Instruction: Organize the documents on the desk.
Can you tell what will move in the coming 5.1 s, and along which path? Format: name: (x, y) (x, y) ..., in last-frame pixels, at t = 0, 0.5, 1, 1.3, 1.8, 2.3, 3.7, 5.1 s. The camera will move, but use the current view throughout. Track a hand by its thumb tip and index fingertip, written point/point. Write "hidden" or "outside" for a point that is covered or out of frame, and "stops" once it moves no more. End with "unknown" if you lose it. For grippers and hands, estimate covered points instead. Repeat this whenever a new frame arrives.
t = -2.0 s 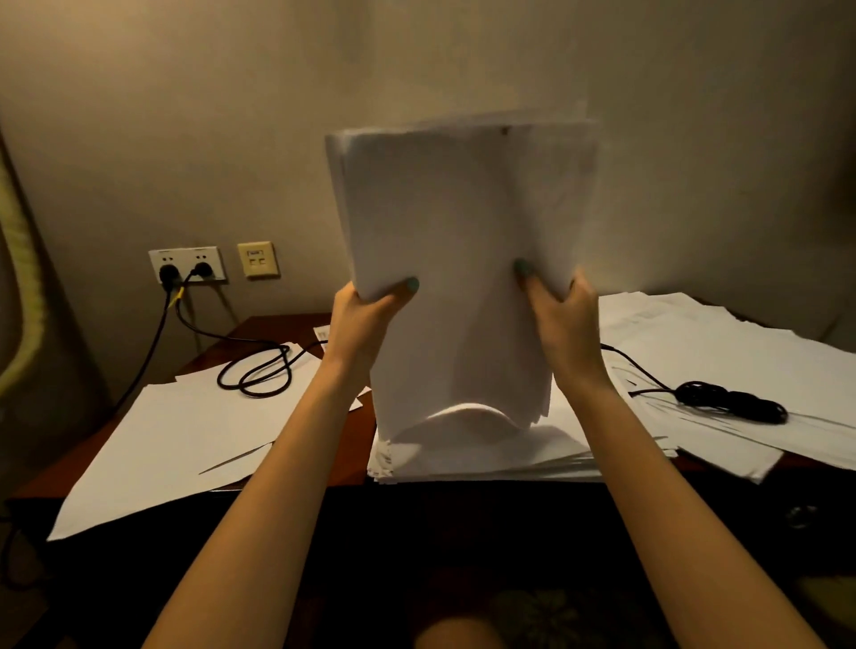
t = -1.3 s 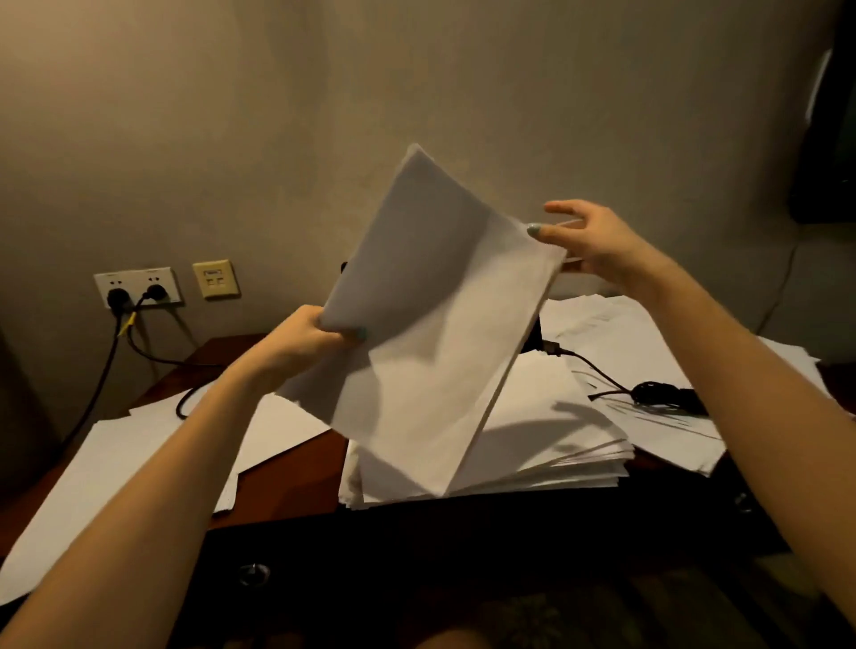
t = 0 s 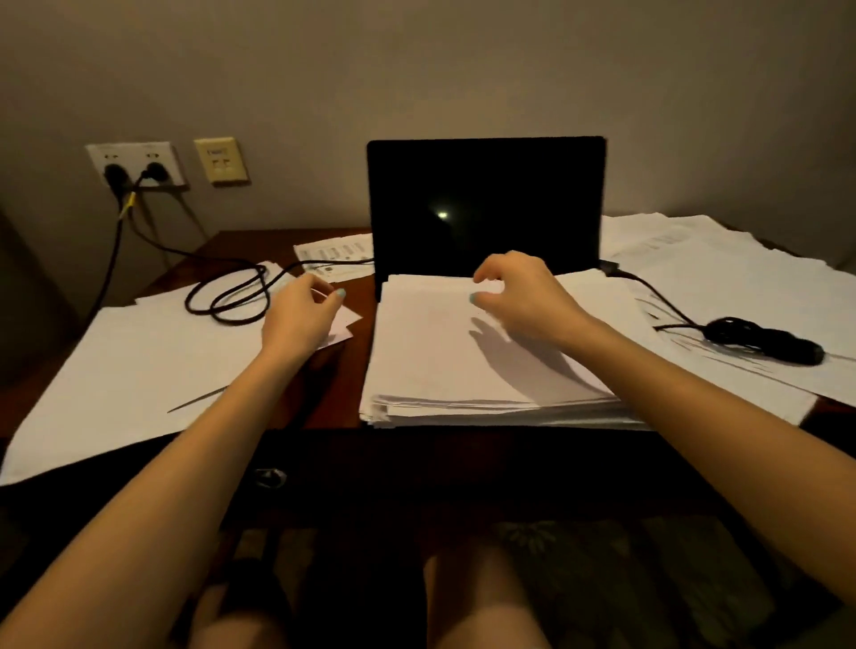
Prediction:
few blank white sheets: (147, 368) (179, 350) (181, 348) (155, 347) (131, 372) outside (53, 246) (535, 355)
left hand: (339, 286)/(330, 290) (112, 368)/(54, 363) (113, 377)/(66, 397) (49, 353)/(62, 376) (87, 413)/(85, 400) outside (52, 265)/(46, 257) (416, 355)/(385, 353)
right hand: (473, 291)/(474, 273) (283, 303)/(314, 298) (304, 314)/(327, 303) (269, 325)/(290, 318) (238, 347)/(262, 337) (170, 386)/(211, 386) (222, 253)/(226, 237) (607, 287)/(619, 274)

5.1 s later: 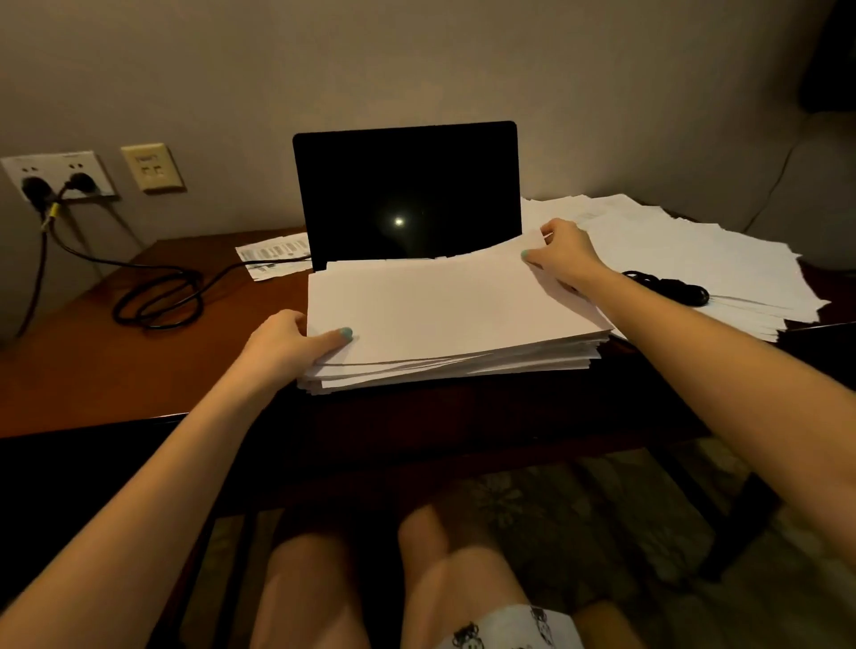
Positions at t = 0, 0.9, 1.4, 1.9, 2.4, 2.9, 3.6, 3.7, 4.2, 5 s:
thick stack of white paper: (452, 335) (448, 323) (392, 340) (318, 338) (181, 212) (148, 225) (155, 219) (156, 221) (151, 215) (158, 221)
left hand: (351, 326)/(324, 330) (358, 315)/(354, 322) (288, 347)/(285, 332) (195, 280)/(192, 238) outside outside outside outside (3, 106)/outside outside
right hand: (526, 254)/(537, 242) (523, 299)/(546, 290) (466, 311)/(503, 299) (315, 251)/(325, 233) (218, 126)/(209, 104) (188, 172)/(193, 151) (161, 113)/(194, 75) (157, 120)/(194, 82) (152, 106)/(216, 7) (145, 93)/(154, 28)

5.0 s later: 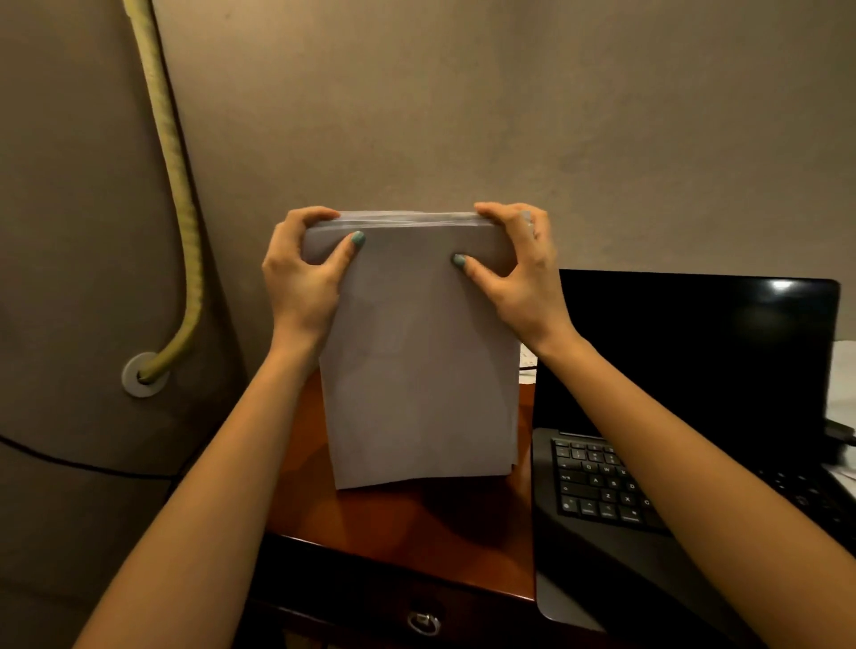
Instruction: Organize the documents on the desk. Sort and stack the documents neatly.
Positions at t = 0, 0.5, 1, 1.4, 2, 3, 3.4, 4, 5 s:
thick stack of white paper: (419, 348) (421, 352) (419, 340) (419, 347) (388, 312) (277, 473) (299, 458) (315, 454) (330, 433)
black looped power cord: (388, 382) (388, 382) (388, 382) (388, 382) (388, 382) (388, 382) (388, 382) (394, 376) (433, 349)
left hand: (356, 230)/(333, 218) (385, 366)/(352, 323) (376, 385)/(358, 360) (386, 420)/(376, 398) (352, 385)/(346, 373) (209, 461)/(186, 486) (242, 450)/(206, 469) (276, 425)/(220, 450) (315, 378)/(300, 388)
right hand: (459, 257)/(483, 203) (478, 327)/(491, 299) (478, 323)/(491, 303) (461, 342)/(481, 312) (423, 301)/(436, 285) (311, 462)/(339, 468) (341, 435)/(356, 454) (418, 385)/(424, 386) (394, 381)/(429, 375)

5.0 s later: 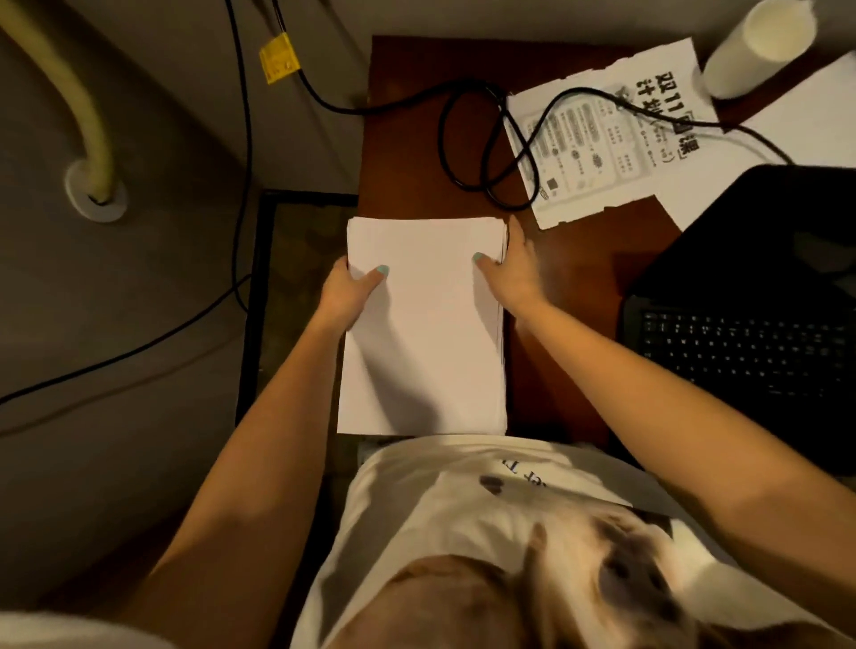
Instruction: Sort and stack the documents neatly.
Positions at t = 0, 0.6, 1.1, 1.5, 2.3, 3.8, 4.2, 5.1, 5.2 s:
thick stack of white paper: (425, 325) (423, 332) (451, 334) stops
torn flyer with Chinese print: (613, 131) (613, 131) (613, 131) (613, 131) (606, 137) outside outside outside outside
thin bunch of creased white sheets: (776, 134) (776, 134) (776, 134) (776, 134) (747, 191) outside outside outside outside
left hand: (383, 266)/(359, 259) (384, 337)/(356, 314) (558, 133)/(560, 98) (643, 53)/(625, 38) (648, 81)/(632, 79) outside outside outside outside
right hand: (477, 256)/(508, 221) (461, 342)/(485, 327) (675, 157)/(682, 125) (853, 70)/(845, 56) (778, 120)/(782, 99) outside outside outside outside

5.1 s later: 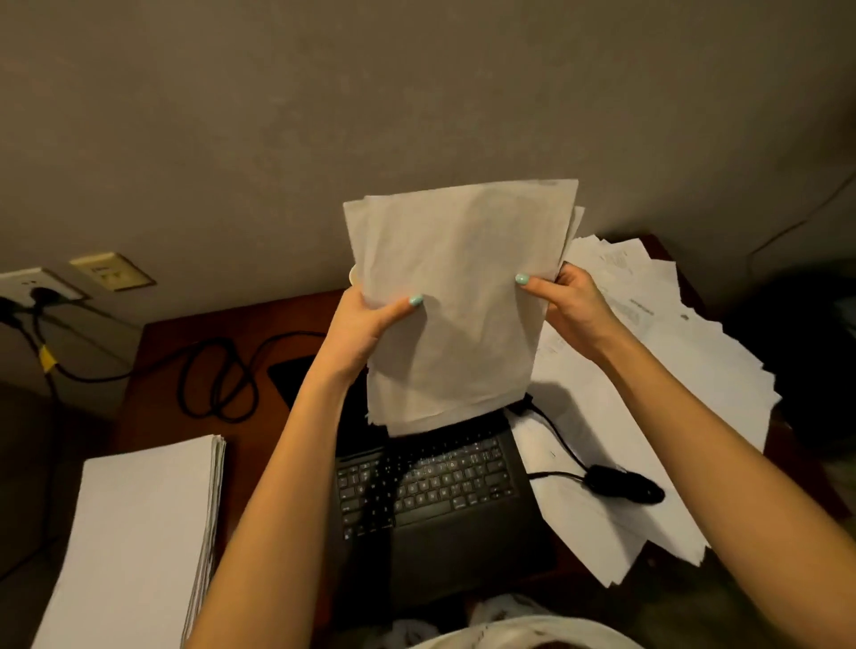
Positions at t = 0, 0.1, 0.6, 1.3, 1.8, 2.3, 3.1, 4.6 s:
torn flyer with Chinese print: (448, 308) (451, 297) (455, 373) (436, 376) (443, 421) (446, 525) (429, 536) hidden
thin bunch of creased white sheets: (461, 301) (459, 294) (457, 371) (439, 379) (446, 427) (447, 530) (429, 536) hidden
left hand: (427, 296)/(410, 271) (405, 295)/(392, 272) (413, 385)/(406, 374) (432, 431)/(424, 420) (384, 445)/(376, 433) (358, 589)/(336, 572) (544, 454)/(532, 434) (590, 388)/(581, 376)
right hand: (521, 277)/(512, 262) (512, 280)/(509, 270) (502, 384)/(503, 371) (524, 432)/(521, 422) (537, 411)/(531, 403) (512, 462)/(512, 450) (640, 412)/(645, 395) (733, 385)/(772, 390)

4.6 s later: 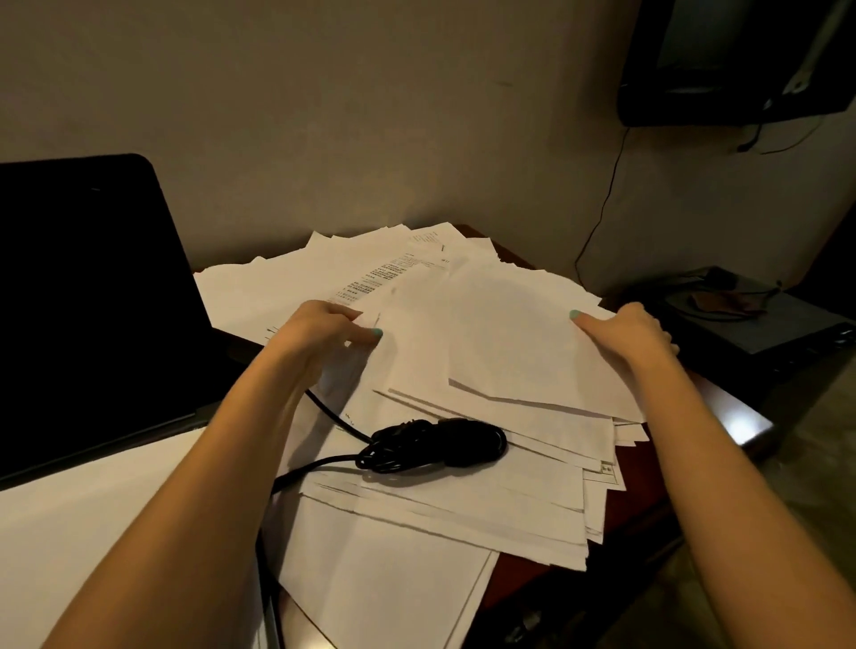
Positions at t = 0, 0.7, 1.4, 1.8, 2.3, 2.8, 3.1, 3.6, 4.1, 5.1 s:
loose bunch of white sheets: (502, 341) (485, 335) (472, 244) (403, 266) (364, 276) (395, 166) (392, 214) (429, 92) (421, 77) (348, 157)
printed form with QR code: (350, 301) (352, 278) (288, 240) (257, 253) (204, 177) (237, 130) (229, 34) outside outside hidden
left hand: (381, 335)/(369, 326) (342, 295)/(351, 317) (275, 245)/(279, 229) (245, 239)/(269, 230) (308, 266)/(293, 208) (299, 200)/(267, 136) (262, 203)/(233, 138) (309, 138)/(255, 73) (303, 160)/(263, 113) (303, 240)/(314, 249)
right hand: (573, 313)/(620, 317) (534, 328)/(570, 324) (520, 252)/(519, 251) (441, 264)/(442, 249) (412, 252)/(411, 252) (458, 192)/(470, 176) (453, 220)/(456, 218) (497, 134)/(512, 118) (505, 139)/(511, 131) (418, 268)/(424, 267)

